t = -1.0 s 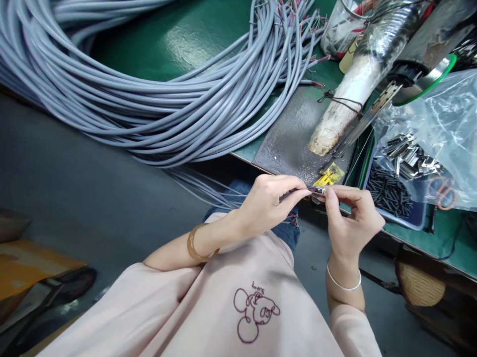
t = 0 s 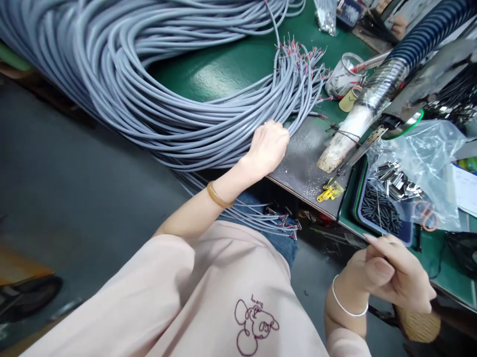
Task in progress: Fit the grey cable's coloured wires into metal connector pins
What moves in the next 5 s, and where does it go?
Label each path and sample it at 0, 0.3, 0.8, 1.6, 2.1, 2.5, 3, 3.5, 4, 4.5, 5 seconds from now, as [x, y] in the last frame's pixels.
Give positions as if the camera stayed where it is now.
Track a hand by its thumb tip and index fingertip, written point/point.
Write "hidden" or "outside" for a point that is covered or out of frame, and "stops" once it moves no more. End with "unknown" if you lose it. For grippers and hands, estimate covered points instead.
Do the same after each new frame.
grey cable with coloured wires: [294, 127] [279, 152] [253, 144] [185, 85] [411, 179] [310, 213] [318, 205] [319, 202] [320, 208] stops
thin silver solder wire: [374, 207] [380, 215] [371, 206] hidden hidden hidden [352, 181] [350, 182] hidden hidden hidden
left hand: [284, 142]/[282, 145] [269, 154]/[267, 158] [260, 151]/[256, 146] [190, 101]/[198, 114] [383, 213]/[385, 228] [293, 223]/[293, 228] [324, 207]/[315, 211] [321, 210]/[315, 212] [321, 215]/[315, 218] stops
right hand: [374, 263]/[363, 240] [373, 251]/[365, 237] [342, 219]/[345, 209] [392, 223]/[389, 212] [404, 211]/[402, 193] [353, 211]/[349, 204] [327, 206]/[323, 213] [323, 204]/[321, 201] [324, 208]/[320, 208] stops

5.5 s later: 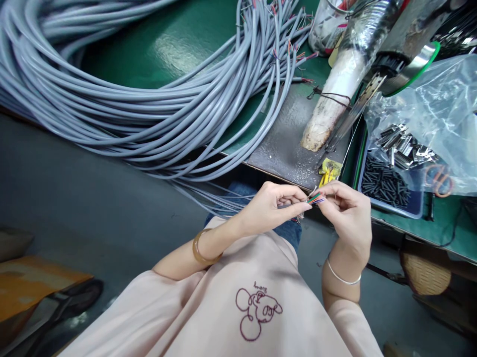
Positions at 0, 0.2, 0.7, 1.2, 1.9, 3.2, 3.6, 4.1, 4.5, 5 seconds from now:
grey cable with coloured wires: [313, 199] [311, 191] [304, 185] [304, 185] [304, 186] [307, 199] [278, 169] [322, 206] [280, 174] [288, 175]
left hand: [314, 209]/[308, 211] [312, 198]/[306, 203] [307, 191]/[301, 200] [304, 193]/[299, 201] [306, 192]/[301, 201] [320, 207]/[311, 208] [288, 178]/[282, 179] [328, 219]/[316, 218] [295, 179]/[283, 182] [303, 181]/[294, 183]
right hand: [315, 196]/[311, 197] [316, 196]/[313, 200] [318, 193]/[317, 182] [315, 192]/[314, 182] [325, 199]/[321, 190] [379, 206]/[382, 190] [395, 214]/[396, 212] [400, 207]/[404, 185] [396, 153]/[396, 152] [400, 179]/[413, 187]

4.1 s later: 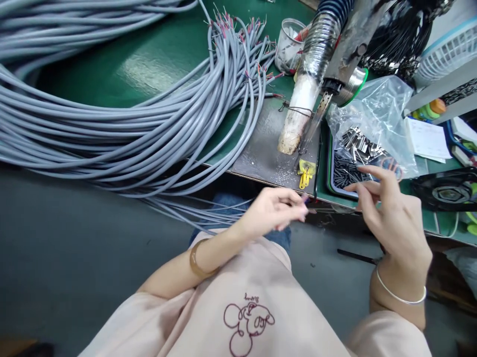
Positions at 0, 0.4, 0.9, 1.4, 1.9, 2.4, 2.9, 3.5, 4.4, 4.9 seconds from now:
grey cable with coloured wires: [302, 200] [262, 177] [269, 177] [284, 186] [283, 187] [278, 179] [282, 187] [276, 178] [279, 174] [278, 170]
metal pin connector: hidden hidden [357, 172] [305, 190] [298, 189] [302, 178] [302, 191] [288, 180] [295, 176] [297, 171]
left hand: [308, 209]/[299, 212] [276, 179]/[266, 184] [283, 180]/[276, 184] [298, 192]/[289, 195] [294, 193]/[287, 196] [290, 181]/[283, 186] [297, 197]/[290, 200] [289, 186]/[284, 189] [292, 176]/[281, 182] [291, 172]/[280, 178]
right hand: [363, 192]/[363, 174] [356, 150]/[356, 149] [358, 169]/[369, 175] [310, 189]/[317, 193] [304, 190]/[311, 196] [309, 187]/[312, 187] [307, 191]/[313, 196] [302, 201]/[304, 201] [300, 190]/[304, 193] [298, 186]/[301, 187]

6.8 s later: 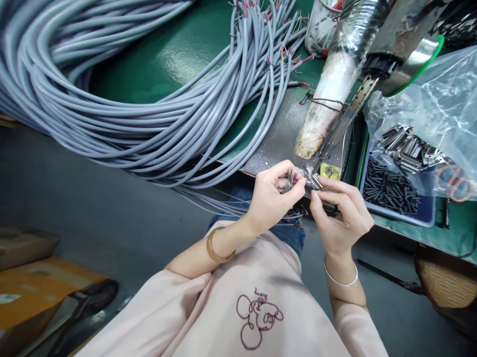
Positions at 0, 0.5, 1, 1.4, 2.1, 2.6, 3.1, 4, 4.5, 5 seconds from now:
grey cable with coloured wires: [293, 177] [296, 176] [294, 180] [304, 192] [297, 188] [295, 187] [294, 177] stops
metal pin connector: [313, 178] [314, 178] [313, 181] [322, 201] [310, 196] [313, 188] [314, 179] [312, 178] stops
thin silver solder wire: [343, 158] [343, 157] [342, 161] [354, 169] [357, 183] [341, 165] [342, 163] [343, 159] stops
left hand: [307, 180]/[298, 187] [306, 178]/[300, 186] [305, 183]/[299, 190] [310, 203]/[303, 199] [310, 199]/[296, 197] [310, 196]/[295, 196] [308, 186]/[294, 187] [306, 185]/[294, 185] [304, 183]/[295, 188] [305, 181]/[295, 186]
right hand: [314, 193]/[314, 195] [314, 190]/[314, 191] [314, 195]/[315, 197] [361, 202]/[362, 200] [366, 216]/[383, 208] [319, 201]/[322, 202] [319, 194]/[322, 198] [318, 193]/[320, 199] [317, 192]/[319, 197] [314, 191]/[317, 196]

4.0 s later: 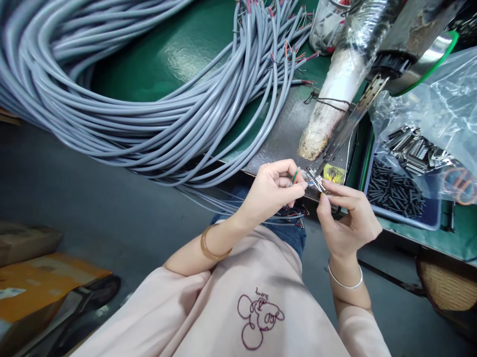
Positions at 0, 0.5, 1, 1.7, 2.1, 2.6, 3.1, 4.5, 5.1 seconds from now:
grey cable with coloured wires: [296, 176] [297, 177] [297, 177] [302, 199] [305, 202] [306, 207] [301, 210] [305, 210] [306, 201]
metal pin connector: [315, 179] [316, 178] [316, 177] [316, 199] stops
thin silver solder wire: [348, 161] [347, 160] [349, 159] hidden hidden hidden [355, 201] [354, 183] [354, 183]
left hand: [309, 187]/[297, 187] [308, 184]/[298, 189] [308, 183]/[299, 188] [304, 202]/[297, 200] [311, 211]/[303, 206] [309, 216]/[311, 211] [303, 208]/[311, 208] [310, 216]/[306, 210] [308, 205]/[297, 201]
right hand: [321, 195]/[324, 201] [321, 194]/[322, 199] [317, 193]/[321, 198] [358, 217]/[354, 218] [323, 213]/[322, 196] [317, 211]/[317, 208] [305, 221]/[306, 223] [314, 216]/[316, 219] [345, 214]/[352, 213]

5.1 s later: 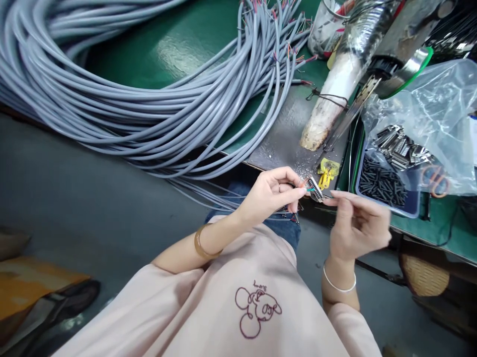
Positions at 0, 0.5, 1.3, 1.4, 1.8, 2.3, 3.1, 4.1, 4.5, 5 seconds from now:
grey cable with coloured wires: [306, 189] [306, 177] [306, 168] [306, 168] [304, 168] [306, 166] [305, 179] [307, 169] [305, 169] [306, 174]
metal pin connector: [315, 188] [313, 175] [316, 165] [316, 165] [314, 166] [316, 166] [312, 174] [313, 161] [312, 165] [314, 170]
thin silver solder wire: [350, 173] [346, 161] [347, 153] [347, 152] [347, 148] hidden hidden hidden hidden hidden
left hand: [309, 192]/[298, 190] [311, 182]/[299, 184] [310, 172]/[300, 176] [312, 173]/[301, 177] [307, 173]/[298, 176] [310, 173]/[301, 175] [311, 185]/[301, 185] [310, 172]/[301, 174] [306, 177]/[299, 174] [309, 182]/[301, 177]
right hand: [341, 201]/[347, 200] [317, 191]/[318, 192] [319, 179]/[321, 184] [319, 179]/[321, 183] [317, 180]/[320, 187] [316, 181]/[320, 185] [317, 189]/[321, 192] [317, 177]/[318, 181] [316, 180]/[317, 184] [330, 187]/[336, 183]

